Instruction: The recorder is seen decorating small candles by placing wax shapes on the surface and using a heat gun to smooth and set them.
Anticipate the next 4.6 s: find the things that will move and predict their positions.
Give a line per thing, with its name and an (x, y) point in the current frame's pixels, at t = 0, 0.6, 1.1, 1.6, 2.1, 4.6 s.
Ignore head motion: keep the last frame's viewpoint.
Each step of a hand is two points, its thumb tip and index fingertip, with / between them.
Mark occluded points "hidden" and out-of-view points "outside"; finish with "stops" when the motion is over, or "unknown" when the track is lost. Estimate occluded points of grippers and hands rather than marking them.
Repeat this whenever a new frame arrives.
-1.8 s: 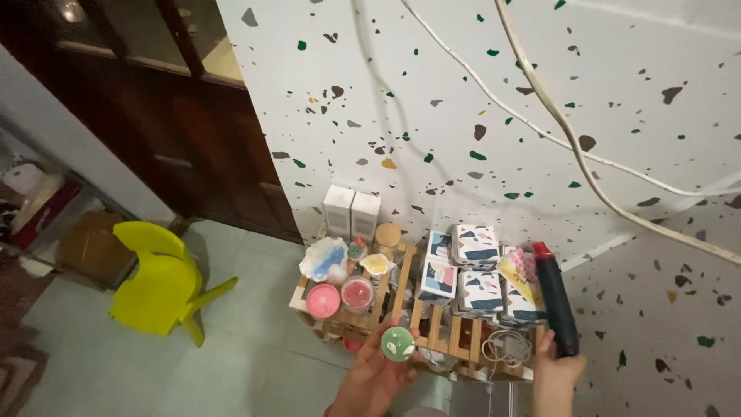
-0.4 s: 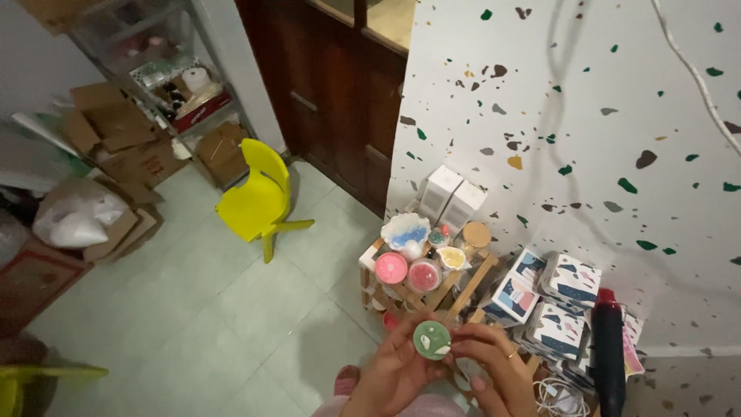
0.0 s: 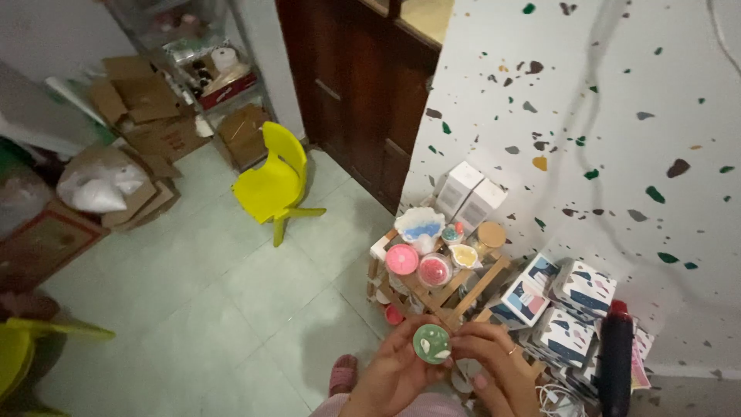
green tealight candle with white petals: (432, 344) (349, 334) outside outside outside outside
left hand: (413, 344)/(433, 321) (341, 351)/(343, 312) outside outside outside outside
right hand: (474, 377)/(453, 346) (360, 366)/(361, 312) outside outside outside outside

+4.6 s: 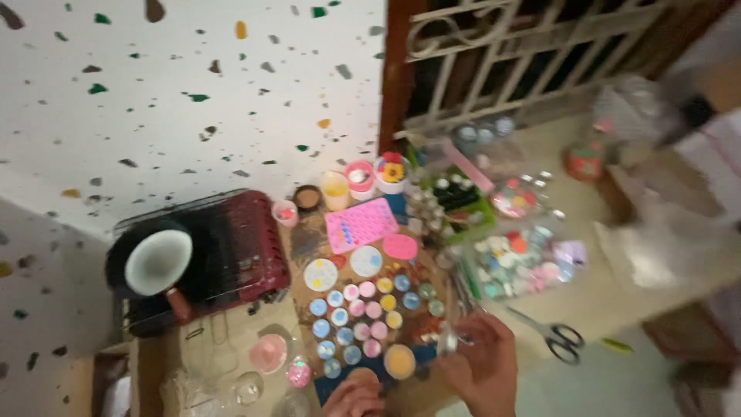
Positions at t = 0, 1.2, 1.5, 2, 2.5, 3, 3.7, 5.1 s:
green tealight candle: (448, 342) outside hidden hidden hidden hidden hidden hidden
left hand: (360, 397)/(381, 382) outside unknown

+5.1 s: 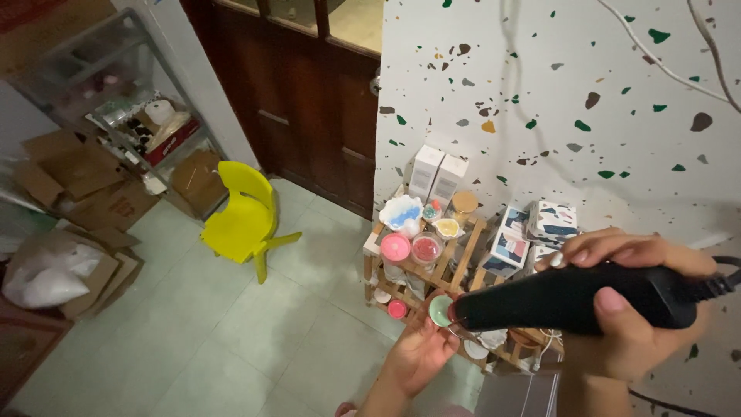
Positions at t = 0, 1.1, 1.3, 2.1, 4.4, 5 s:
black heat gun with red nozzle: (573, 301) (568, 284) (573, 286) (571, 291) hidden hidden
left hand: (430, 321)/(440, 292) (435, 321)/(443, 294) (437, 320)/(444, 297) (406, 304)/(450, 303) unknown
right hand: (603, 289)/(631, 257) (599, 268)/(626, 238) (603, 270)/(633, 243) (594, 270)/(625, 243) outside outside

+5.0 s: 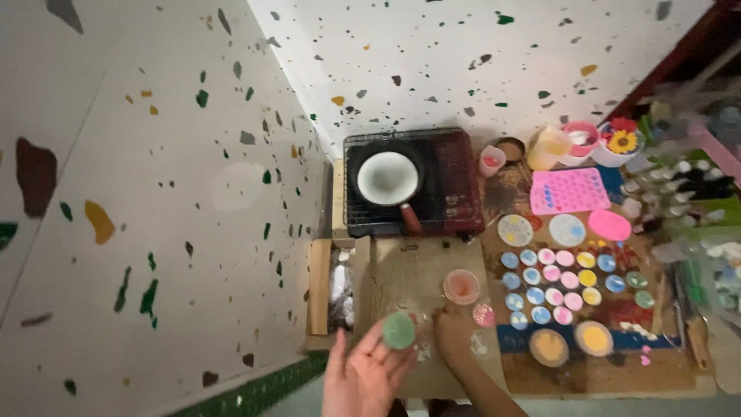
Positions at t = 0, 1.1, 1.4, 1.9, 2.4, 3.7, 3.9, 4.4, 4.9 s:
green tealight candle: (398, 330) (471, 332) (490, 339) (499, 343) (505, 350) (502, 360) (478, 331) (447, 322) (453, 322)
small white wax petal: hidden (502, 327) (510, 335) (503, 337) (507, 344) (507, 351) (480, 323) (448, 315) (453, 313)
left hand: (340, 331)/(397, 314) (415, 311)/(470, 313) (435, 320)/(486, 318) (446, 325)/(497, 322) (449, 331)/(500, 330) (448, 335)/(500, 337) (425, 317)/(471, 318) (398, 315)/(441, 313) (404, 311)/(445, 309)
right hand: (439, 318)/(441, 317) (511, 337)/(504, 327) (517, 344)/(515, 342) (510, 347)/(513, 351) (531, 342)/(530, 334) (516, 349)/(521, 318) (537, 338)/(535, 339) (479, 351)/(486, 343) (490, 348)/(488, 347)

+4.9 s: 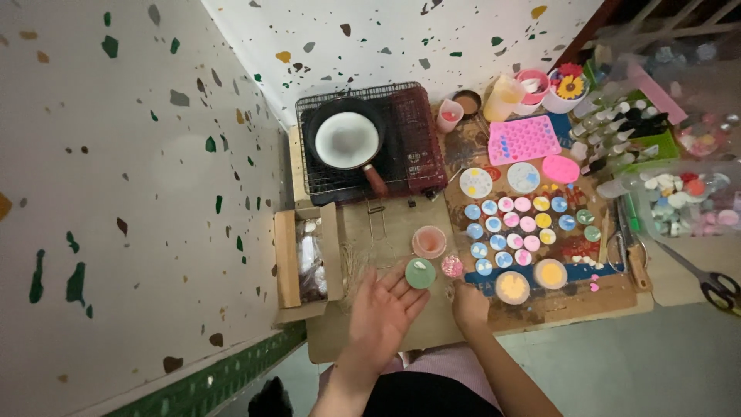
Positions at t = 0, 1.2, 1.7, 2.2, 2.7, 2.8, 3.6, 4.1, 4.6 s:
green tealight candle: (420, 273) (459, 290) (463, 293) (475, 297) (487, 302) (487, 303) (486, 302) (487, 304) (476, 297)
small white wax petal: (419, 265) (462, 283) (466, 286) (476, 289) (490, 294) (491, 295) (489, 295) (491, 297) (481, 291)
left hand: (370, 268)/(412, 262) (409, 276)/(457, 275) (412, 278)/(459, 277) (426, 281)/(471, 282) (440, 286)/(484, 286) (441, 288)/(484, 287) (441, 287)/(484, 285) (442, 288)/(486, 288) (429, 284)/(470, 281)
right hand: (461, 293)/(459, 293) (484, 307)/(495, 284) (514, 306)/(521, 299) (519, 326)/(517, 311) (494, 327)/(500, 320) (492, 327)/(497, 318) (489, 324)/(491, 316) (488, 322)/(500, 312) (564, 303)/(568, 298)

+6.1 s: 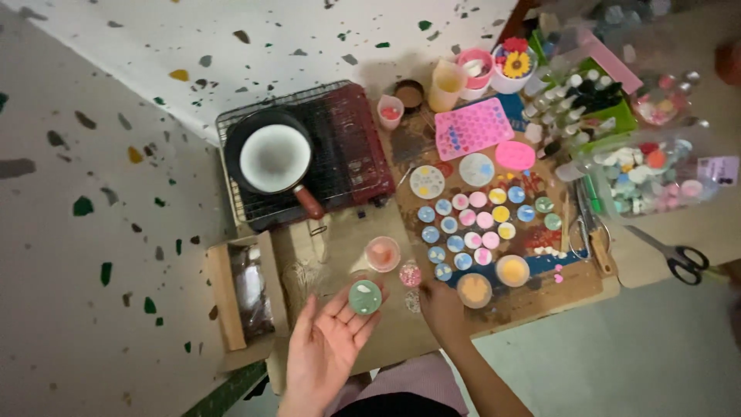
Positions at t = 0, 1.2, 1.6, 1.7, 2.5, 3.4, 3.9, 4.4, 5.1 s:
green tealight candle: (365, 297) (389, 315) (401, 327) (402, 328) (402, 329) (373, 303) (362, 303) (363, 300) (370, 299)
small white wax petal: (364, 290) (390, 307) (404, 319) (404, 320) (405, 321) (376, 297) (364, 295) (366, 292) (374, 292)
left hand: (312, 294)/(362, 281) (336, 309)/(387, 297) (350, 317)/(400, 308) (349, 318)/(401, 308) (348, 318)/(399, 309) (347, 290)/(377, 289) (350, 293)/(365, 287) (329, 287)/(362, 286) (337, 282)/(372, 285)
right hand: (420, 292)/(423, 288) (423, 321)/(446, 292) (413, 350)/(426, 321) (412, 351)/(425, 323) (426, 368)/(411, 347) (426, 388)/(426, 376) (416, 279)/(416, 270) (412, 273)/(414, 270) (412, 272)/(413, 261)

